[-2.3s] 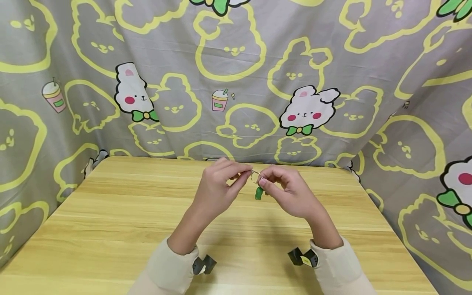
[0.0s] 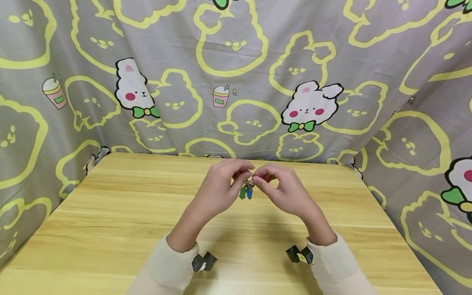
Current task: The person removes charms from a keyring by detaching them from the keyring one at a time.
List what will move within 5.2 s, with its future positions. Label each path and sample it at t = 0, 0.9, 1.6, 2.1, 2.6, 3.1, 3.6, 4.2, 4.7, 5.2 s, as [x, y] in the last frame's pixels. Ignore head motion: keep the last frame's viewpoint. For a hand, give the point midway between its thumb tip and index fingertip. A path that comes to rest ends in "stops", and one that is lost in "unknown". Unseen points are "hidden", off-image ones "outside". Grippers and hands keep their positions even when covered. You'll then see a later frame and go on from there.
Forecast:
green charm: [243, 193] [249, 190] [245, 196] [248, 192] [248, 192] [249, 188] [250, 189] [252, 192] [256, 188] [255, 186]
left hand: [253, 173] [253, 174] [251, 175] [247, 169] stops

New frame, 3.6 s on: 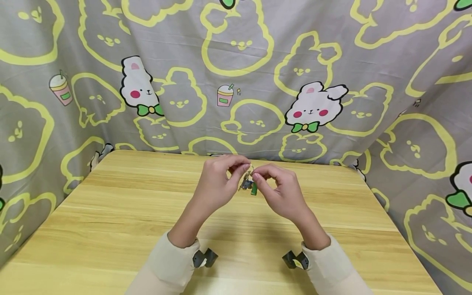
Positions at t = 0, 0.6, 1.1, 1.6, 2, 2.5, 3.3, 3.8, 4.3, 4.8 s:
right hand: [253, 177] [254, 179] [259, 175] [257, 174] [259, 173] [261, 172] [259, 174] [260, 176] [260, 175] [258, 179]

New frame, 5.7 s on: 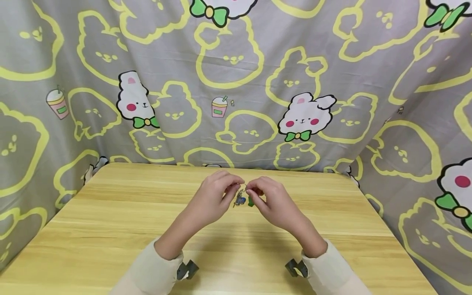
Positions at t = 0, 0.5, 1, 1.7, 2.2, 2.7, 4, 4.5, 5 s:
right hand: [246, 194] [246, 194] [249, 191] [254, 184] [250, 187] [248, 188] [246, 190] [244, 192] [247, 188]

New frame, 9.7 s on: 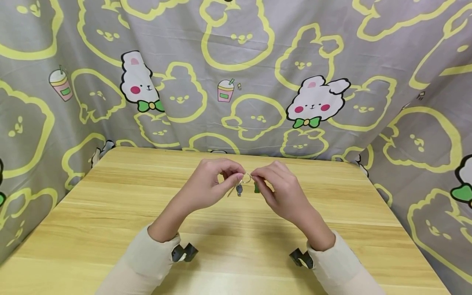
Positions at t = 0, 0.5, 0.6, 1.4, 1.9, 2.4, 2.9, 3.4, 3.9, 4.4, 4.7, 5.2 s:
green charm: [257, 187] [257, 187] [257, 188] [256, 190] [258, 189] [268, 182] [284, 180] [290, 191] [289, 200] stops
right hand: [252, 178] [252, 179] [252, 179] [252, 180] [252, 180] [263, 172] [279, 170] [285, 183] [283, 193] [284, 191] [285, 187] [272, 179]

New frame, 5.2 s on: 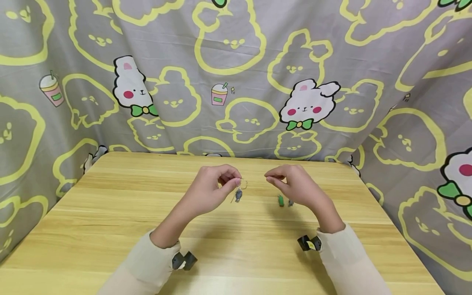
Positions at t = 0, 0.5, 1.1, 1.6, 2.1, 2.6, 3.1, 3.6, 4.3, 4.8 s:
keyring with key and blue and gray charms: [239, 190] [242, 188] [248, 191] [251, 186] [249, 186] [246, 181] stops
left hand: [241, 183] [242, 180] [245, 183] [246, 180] [244, 176] [242, 175] stops
right hand: [267, 180] [249, 188] [253, 184] [253, 180] [250, 181] stops

